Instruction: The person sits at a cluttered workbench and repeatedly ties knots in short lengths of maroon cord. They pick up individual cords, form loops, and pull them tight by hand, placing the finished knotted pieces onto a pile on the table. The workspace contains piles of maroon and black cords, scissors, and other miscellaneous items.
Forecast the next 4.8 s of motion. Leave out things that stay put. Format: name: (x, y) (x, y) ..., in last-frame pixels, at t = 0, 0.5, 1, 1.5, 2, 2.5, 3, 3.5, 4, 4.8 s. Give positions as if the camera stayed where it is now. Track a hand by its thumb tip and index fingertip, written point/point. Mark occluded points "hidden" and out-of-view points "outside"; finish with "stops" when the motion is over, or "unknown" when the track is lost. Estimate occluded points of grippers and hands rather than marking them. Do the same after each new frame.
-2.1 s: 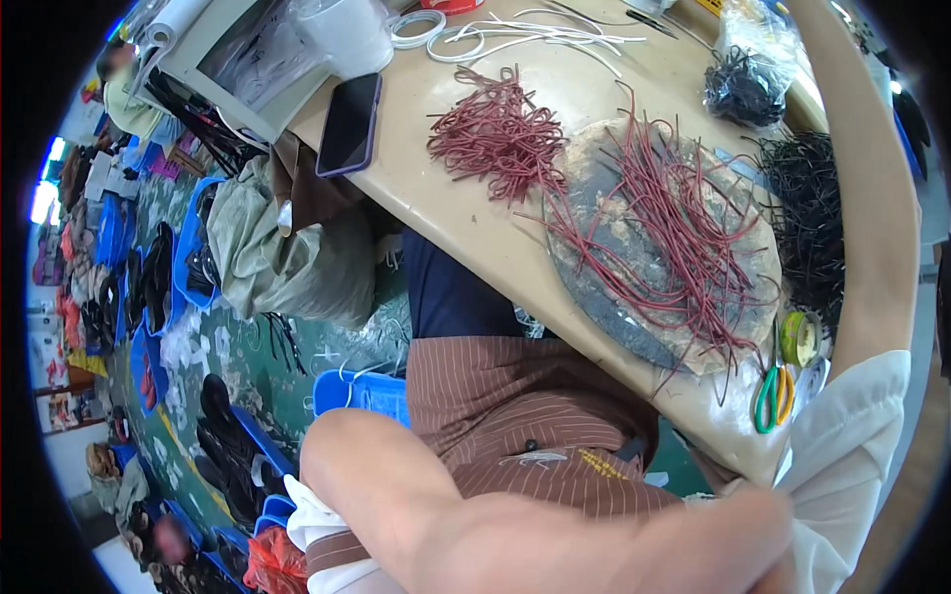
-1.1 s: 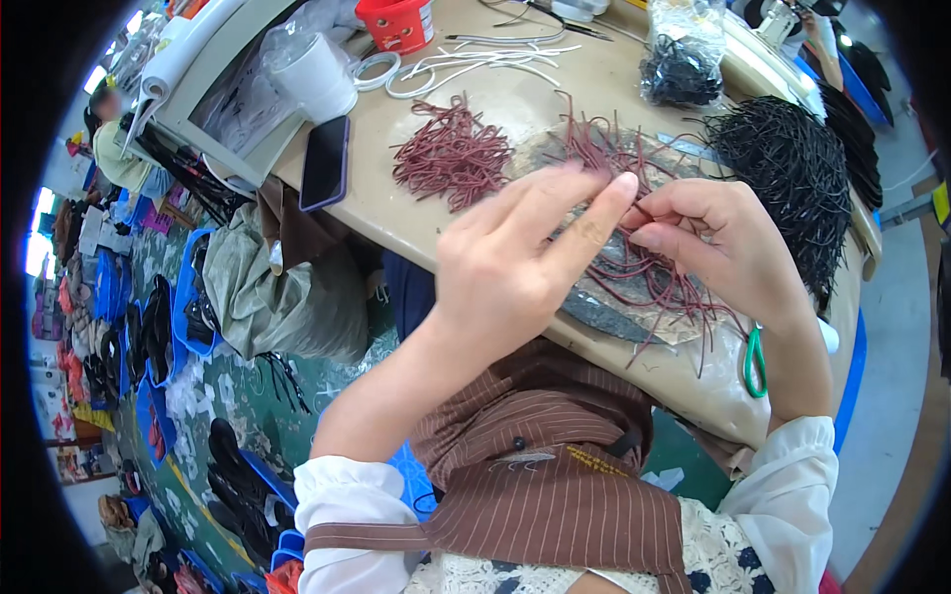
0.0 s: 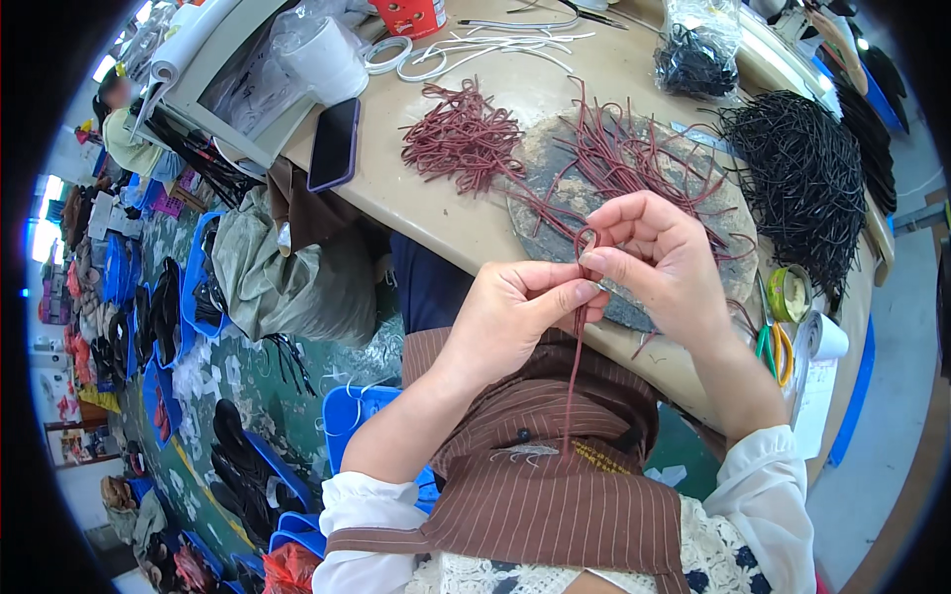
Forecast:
short maroon cord: (584, 275) (573, 322) (587, 313) (604, 313) (582, 296) (584, 296) (597, 312) (599, 307) (599, 342) (620, 296)
left hand: (583, 280)/(597, 275) (572, 324)/(587, 319) (587, 331)/(587, 279) (596, 340)/(594, 265) (570, 309)/(575, 289) (562, 299)/(586, 294) (571, 304)/(599, 308) (566, 290)/(582, 285) (558, 304)/(585, 322) (602, 287)/(615, 298)
right hand: (597, 253)/(598, 223) (635, 326)/(633, 312) (666, 293)/(668, 276) (637, 358)/(624, 330) (583, 325)/(585, 312) (590, 317)/(606, 310) (596, 325)/(623, 307) (610, 323)/(609, 315) (630, 335)/(616, 332) (649, 287)/(638, 279)

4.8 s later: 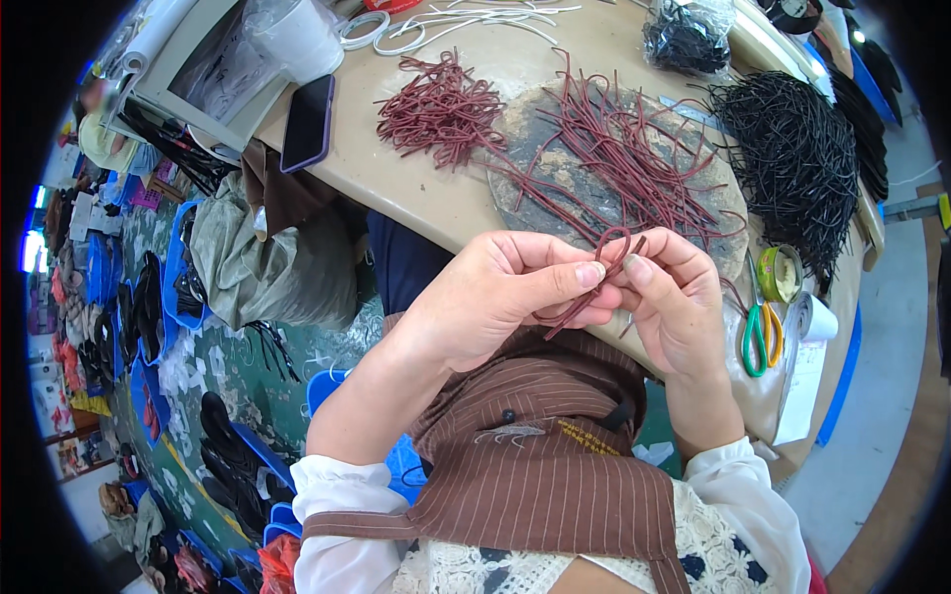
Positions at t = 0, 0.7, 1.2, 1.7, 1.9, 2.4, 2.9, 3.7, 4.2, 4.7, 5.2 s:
short maroon cord: hidden hidden hidden hidden (564, 192) (550, 171) (630, 191) (584, 243) (593, 280) (606, 303) (607, 273)
left hand: (589, 264)/(603, 276) (597, 280)/(606, 295) (599, 275)/(615, 278) (507, 160)/(513, 133) (540, 182)/(555, 156) (520, 186)/(536, 156) (588, 208)/(597, 188) (573, 228)/(589, 223) (577, 274)/(596, 276) (586, 329)/(565, 244) (586, 289)/(592, 240)
right hand: (639, 263)/(627, 255) (629, 269)/(620, 261) (636, 264)/(623, 257) (583, 196)/(590, 185) (580, 183)/(587, 180) (570, 176)/(574, 169) (652, 195)/(625, 200) (588, 223)/(574, 182) (623, 281)/(619, 270) (666, 281)/(672, 268) (645, 333)/(626, 308)

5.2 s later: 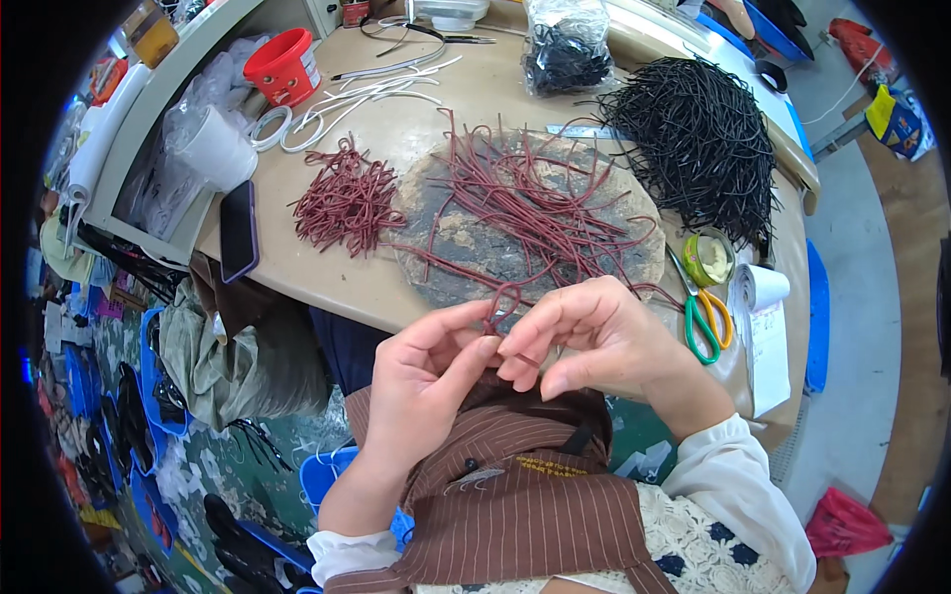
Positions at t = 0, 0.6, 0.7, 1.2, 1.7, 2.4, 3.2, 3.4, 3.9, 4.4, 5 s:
short maroon cord: (498, 327) (482, 322) (485, 322) (471, 328) (476, 319) (491, 338) (500, 331) (509, 343) (502, 334) (484, 342) hidden
left hand: (486, 344)/(484, 297) (463, 319)/(481, 312) (464, 319)/(481, 311) (439, 319)/(478, 320) (448, 314)/(464, 306) (428, 322)/(460, 325) (489, 329)/(502, 343) (494, 337)/(509, 345) (492, 334)/(502, 339) (464, 350)/(482, 330) (437, 264)/(450, 234)
right hand: (539, 374)/(517, 356) (490, 342)/(508, 336) (491, 343)/(511, 334) (475, 359)/(505, 330) (484, 336)/(493, 303) (515, 330)/(507, 324) (532, 302)/(522, 299) (542, 306)/(526, 304) (521, 312)/(507, 311) (509, 308)/(497, 313) (466, 238)/(465, 234)

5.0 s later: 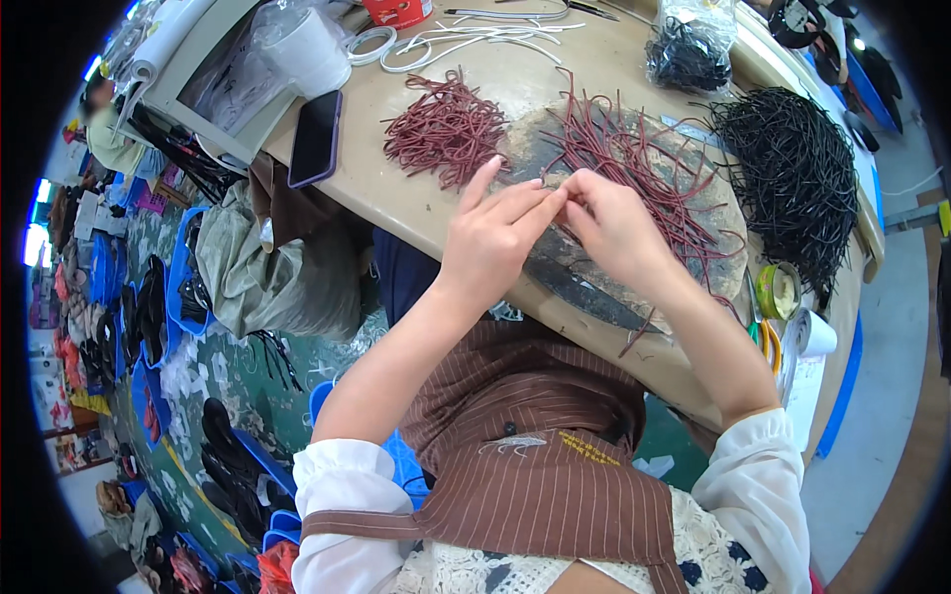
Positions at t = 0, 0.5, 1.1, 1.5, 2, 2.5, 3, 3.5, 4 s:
short maroon cord: (562, 193) (563, 205) (539, 188) (524, 238) (583, 294) (596, 341) (591, 297) (578, 285) (573, 274)
left hand: (537, 218)/(560, 192) (551, 206)/(567, 206) (538, 203)/(547, 193) (509, 223)/(523, 209) (579, 292)/(596, 289) (598, 381)/(571, 251) (557, 310)/(566, 294) (547, 290)/(562, 286) (546, 289)/(577, 283)
right hand: (572, 200)/(569, 196) (594, 204)/(579, 195) (557, 231)/(555, 187) (586, 293)/(573, 273) (611, 297)/(612, 289) (606, 335)/(604, 331) (608, 380)/(604, 351) (600, 327)/(611, 325) (588, 336)/(616, 304)

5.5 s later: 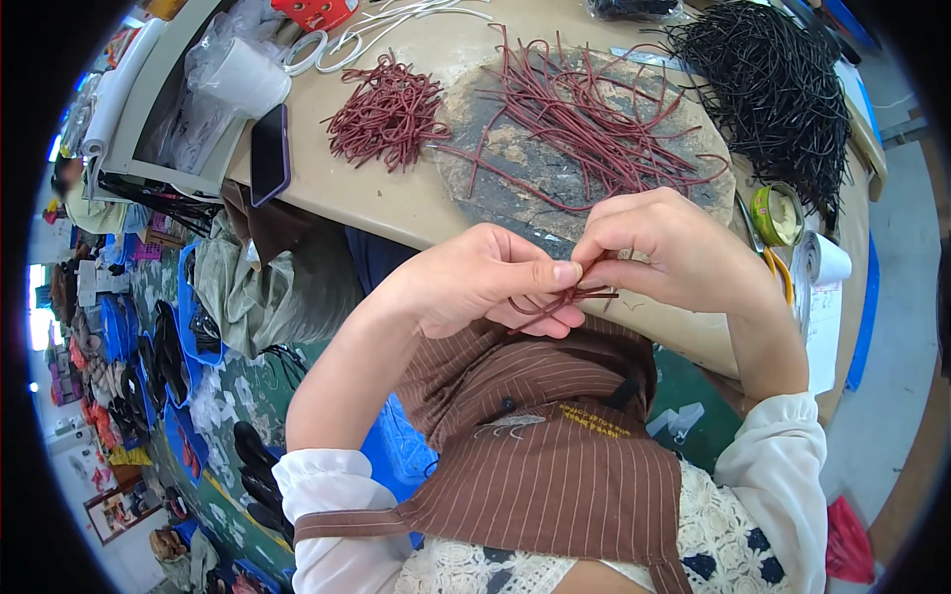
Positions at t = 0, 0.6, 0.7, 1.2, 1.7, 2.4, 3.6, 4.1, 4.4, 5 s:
short maroon cord: (571, 294) (552, 226) (561, 230) (587, 256) (542, 257) hidden hidden hidden hidden hidden
short maroon cord: hidden hidden hidden hidden hidden hidden (557, 277) (538, 256) (508, 236) (591, 246)
left hand: (572, 277)/(575, 294) (543, 221)/(559, 231) (550, 224)/(566, 232) (567, 250)/(581, 262) (522, 256)/(523, 264) (507, 156)/(526, 131) (535, 265)/(543, 272) (514, 265)/(523, 263) (490, 260)/(501, 258) (568, 247)/(567, 240)
right hand: (596, 281)/(596, 270) (587, 200)/(573, 191) (585, 211)/(574, 205) (628, 225)/(610, 235) (572, 252)/(558, 255) (570, 175)/(577, 165) (577, 260)/(571, 247) (574, 248)/(569, 239) (544, 259)/(541, 240) (622, 226)/(600, 217)

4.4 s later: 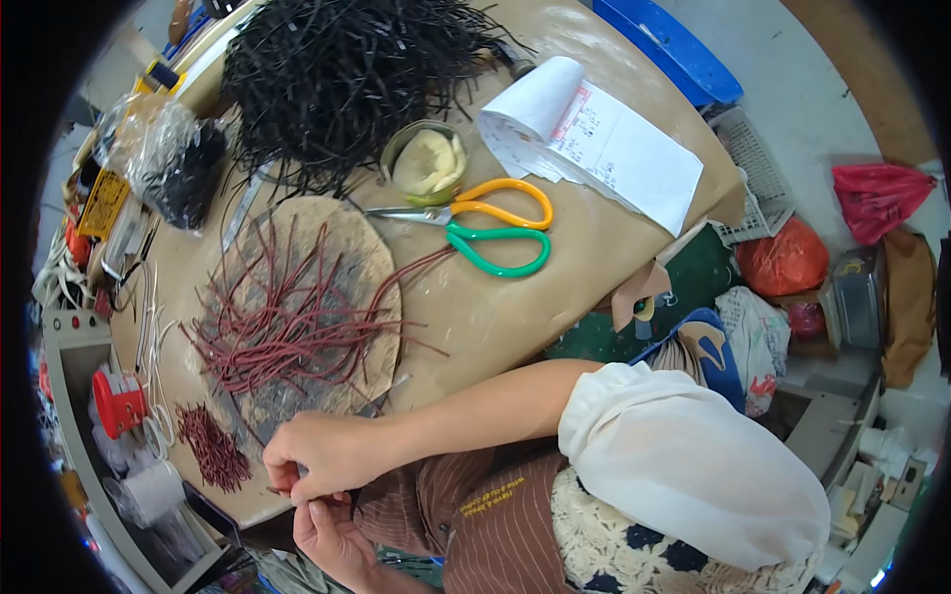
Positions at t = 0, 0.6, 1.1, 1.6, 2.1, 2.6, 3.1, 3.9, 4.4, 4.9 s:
short maroon cord: (291, 495) (316, 456) (306, 466) (307, 482) (323, 502) (317, 494) (320, 514) (337, 488) (329, 500) (330, 492)
left hand: (309, 502)/(316, 487) (309, 473)/(317, 451) (313, 476)/(313, 450) (308, 487)/(313, 468) (327, 508)/(335, 492) (329, 507)/(303, 468) (333, 520)/(279, 487) (332, 497)/(340, 481) (323, 509)/(333, 491) (312, 508)/(318, 490)
right hand: (307, 498)/(296, 487) (295, 449)/(296, 440) (296, 464)/(302, 460) (304, 490)/(289, 467) (328, 496)/(314, 497) (310, 473)/(294, 472) (344, 523)/(330, 518) (347, 497)/(348, 485) (343, 515)/(320, 493) (342, 497)/(344, 482)

